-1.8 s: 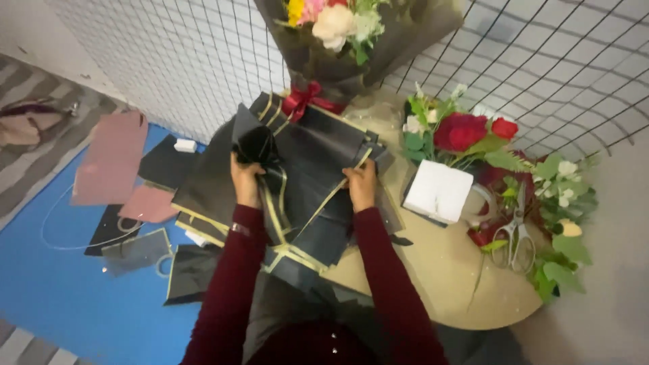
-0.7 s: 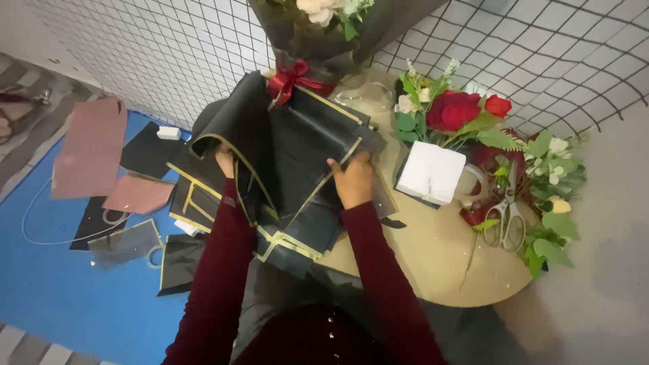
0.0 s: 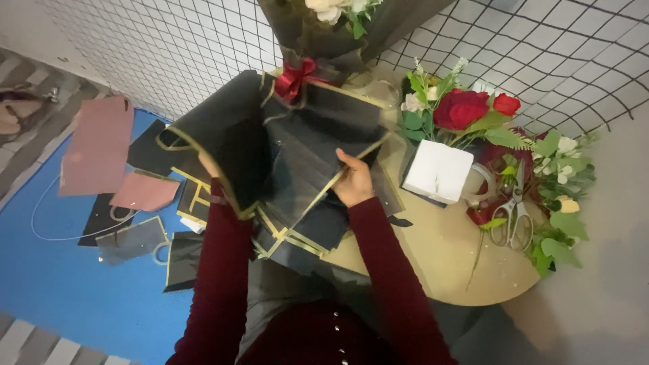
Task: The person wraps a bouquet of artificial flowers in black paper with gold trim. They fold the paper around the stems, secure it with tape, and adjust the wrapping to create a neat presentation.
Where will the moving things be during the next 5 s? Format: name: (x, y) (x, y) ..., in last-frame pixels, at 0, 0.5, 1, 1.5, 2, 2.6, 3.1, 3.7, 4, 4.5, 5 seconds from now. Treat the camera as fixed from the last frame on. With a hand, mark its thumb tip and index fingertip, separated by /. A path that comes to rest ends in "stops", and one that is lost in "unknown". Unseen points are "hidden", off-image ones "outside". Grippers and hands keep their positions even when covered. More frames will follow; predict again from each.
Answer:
black gold-trimmed paper sheet: (319, 157) (335, 149) (299, 208) (323, 115) (306, 134) stops
large black gold-trimmed wrapping paper: (223, 137) (228, 131) (245, 130) (220, 119) stops
layered black gold-trimmed sheets: hidden (311, 214) (312, 218) (313, 224) (308, 218) (297, 222) (296, 222) (297, 222) (297, 224) stops
left hand: (226, 125)/(228, 125) (257, 113)/(245, 91) (326, 162)/(331, 146) (259, 103)/(280, 110) (275, 125)/(268, 110) (283, 139)/(274, 113) (281, 134)/(271, 105) stops
right hand: (337, 152)/(332, 146) (387, 195)/(378, 192) (373, 198)/(363, 183) (364, 125)/(379, 104) (319, 148)/(317, 135) (294, 161)/(291, 155) (293, 159)/(289, 155) (292, 157)/(291, 157) (302, 162)/(303, 161) (311, 167)/(311, 165) (314, 166)/(314, 165)

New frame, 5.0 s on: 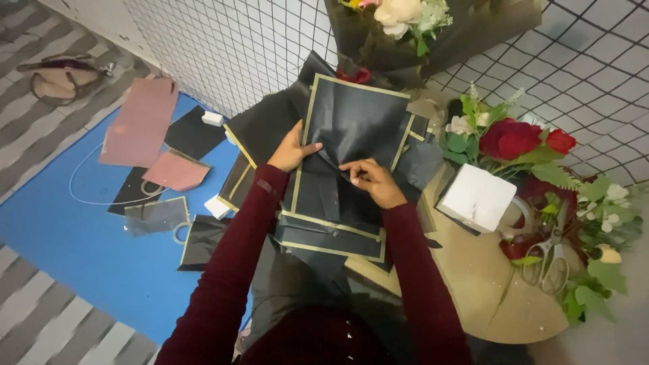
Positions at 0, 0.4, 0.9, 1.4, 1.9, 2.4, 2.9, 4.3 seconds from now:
black gold-trimmed paper sheet: (348, 152) (346, 150) (348, 150) (349, 150) (347, 151) (343, 164) (330, 171) (334, 174)
layered black gold-trimmed sheets: (330, 238) (334, 236) (337, 237) (335, 239) (331, 239) (320, 247) stops
left hand: (322, 144)/(319, 118) (321, 140)/(317, 116) (324, 144)/(319, 118) (324, 145)/(321, 121) (325, 144)/(324, 120) (354, 116)/(347, 91) (379, 153)/(371, 154) (377, 133)/(368, 143)
right hand: (351, 181)/(352, 180) (355, 177)/(356, 176) (400, 155)/(409, 148) (393, 163)/(400, 145) (389, 165)/(393, 156) (386, 167)/(389, 162) (373, 170)/(376, 170) (377, 171)/(379, 165)

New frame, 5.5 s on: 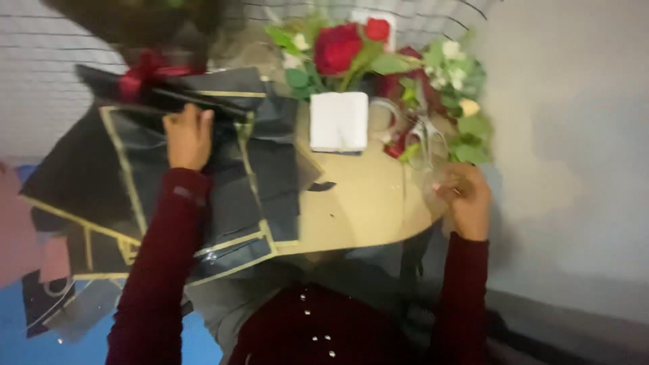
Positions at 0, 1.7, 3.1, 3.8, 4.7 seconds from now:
black gold-trimmed paper sheet: (193, 177) (188, 182) (186, 246) (248, 170) (237, 164)
left hand: (210, 112)/(201, 117) (215, 118)/(208, 121) (136, 187)/(139, 167) (164, 131)/(149, 117) (183, 137)/(182, 134)
right hand: (432, 187)/(441, 168) outside (217, 208)/(199, 215) (278, 110)/(289, 91) (276, 102)/(282, 95)

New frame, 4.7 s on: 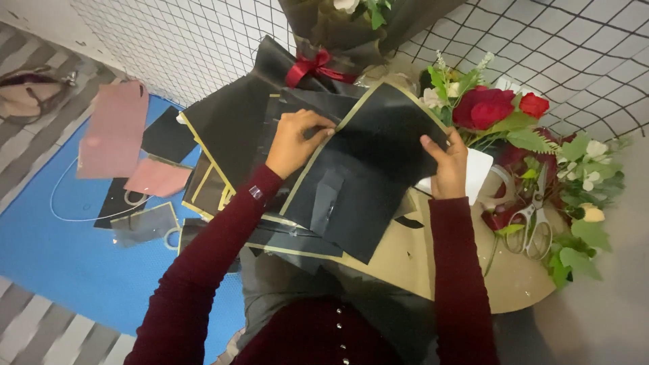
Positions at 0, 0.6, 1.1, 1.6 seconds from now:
black gold-trimmed paper sheet: (363, 170) (391, 172) (383, 164) (387, 171)
left hand: (333, 130)/(335, 128) (349, 145)/(354, 150) (499, 268)/(507, 260) (525, 284)/(529, 290)
right hand: (423, 133)/(431, 129) (455, 134)/(463, 142) (449, 133)/(458, 135) (444, 143)/(448, 155)

